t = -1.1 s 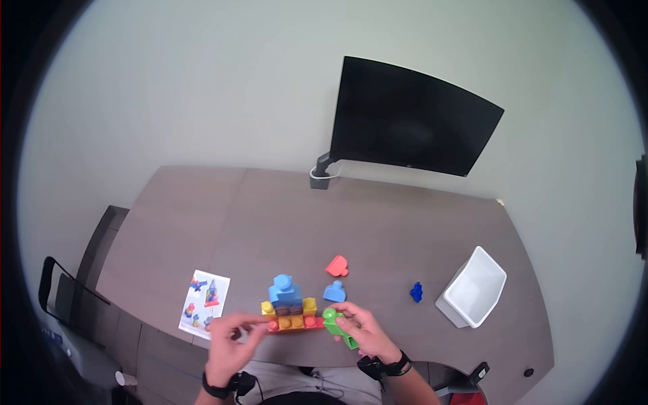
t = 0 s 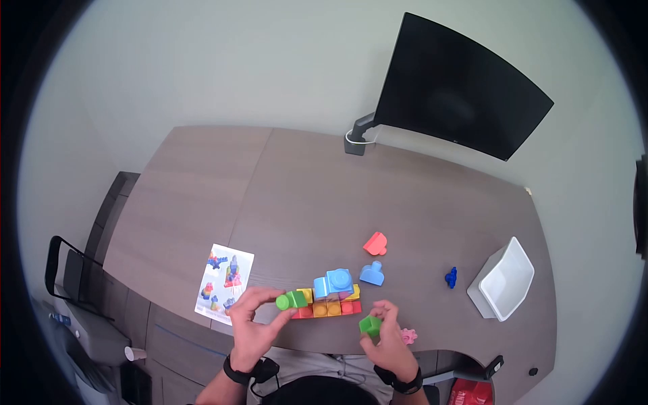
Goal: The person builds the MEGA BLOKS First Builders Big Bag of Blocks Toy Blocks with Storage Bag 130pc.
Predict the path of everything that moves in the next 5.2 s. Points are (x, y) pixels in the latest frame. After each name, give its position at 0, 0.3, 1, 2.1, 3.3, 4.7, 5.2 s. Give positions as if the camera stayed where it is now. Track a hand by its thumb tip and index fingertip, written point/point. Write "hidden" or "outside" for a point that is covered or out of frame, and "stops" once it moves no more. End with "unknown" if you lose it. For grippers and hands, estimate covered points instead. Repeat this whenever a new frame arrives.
green single-stud block: (292, 300) (303, 295) (308, 296) stops
green single-stud block: (370, 327) (366, 292) (360, 292) stops
coral red rounded block: (376, 244) (376, 244) (376, 244) hidden (434, 322) (319, 332) (347, 314)
pink gear piece: (408, 335) (408, 335) (408, 335) (450, 350) (437, 324) (325, 340) (351, 323)
left hand: (292, 312)/(282, 293) (307, 304)/(301, 285) (308, 312)/(302, 292) (388, 245)/(377, 230) (441, 319)/(432, 305) (315, 319)/(304, 315) (319, 317)/(285, 291)
right hand: (360, 333)/(378, 300) (364, 304)/(370, 274) (400, 308)/(402, 274) (443, 346)/(451, 343) (456, 311)/(439, 309) (312, 354)/(321, 320) (336, 328)/(363, 319)

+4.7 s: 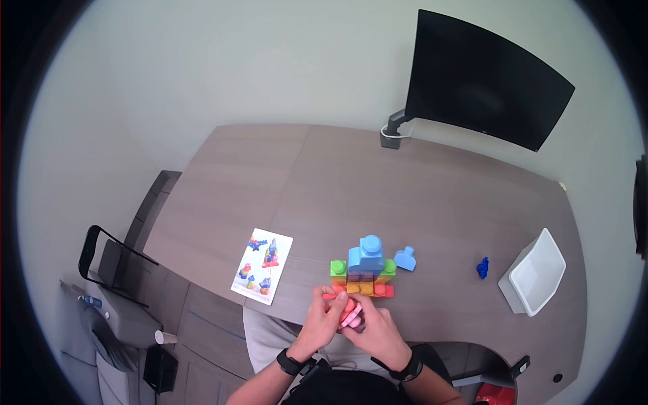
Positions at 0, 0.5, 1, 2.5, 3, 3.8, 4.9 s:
coral red rounded block: (347, 307) (375, 290) stops
pink gear piece: (352, 317) (379, 301) (377, 302) hidden (377, 301) stops
light blue rounded block: (405, 259) (405, 259) (405, 259) (398, 310) (406, 323) (441, 332) (347, 295)
dark blue gear piece: (483, 268) (483, 268) (483, 268) (419, 334) (448, 345) (462, 343) (342, 305)
left hand: (344, 294)/(335, 292) (348, 293)/(318, 267) (370, 287)/(329, 252) (399, 330)/(399, 297) (411, 332)/(411, 317) (453, 343)/(452, 324) (345, 310)/(339, 292)
right hand: (338, 328)/(350, 294) (364, 305)/(391, 298) (363, 305)/(391, 298) (403, 330)/(420, 315) (435, 348)/(454, 332) (482, 334)/(461, 313) (377, 324)/(381, 337)

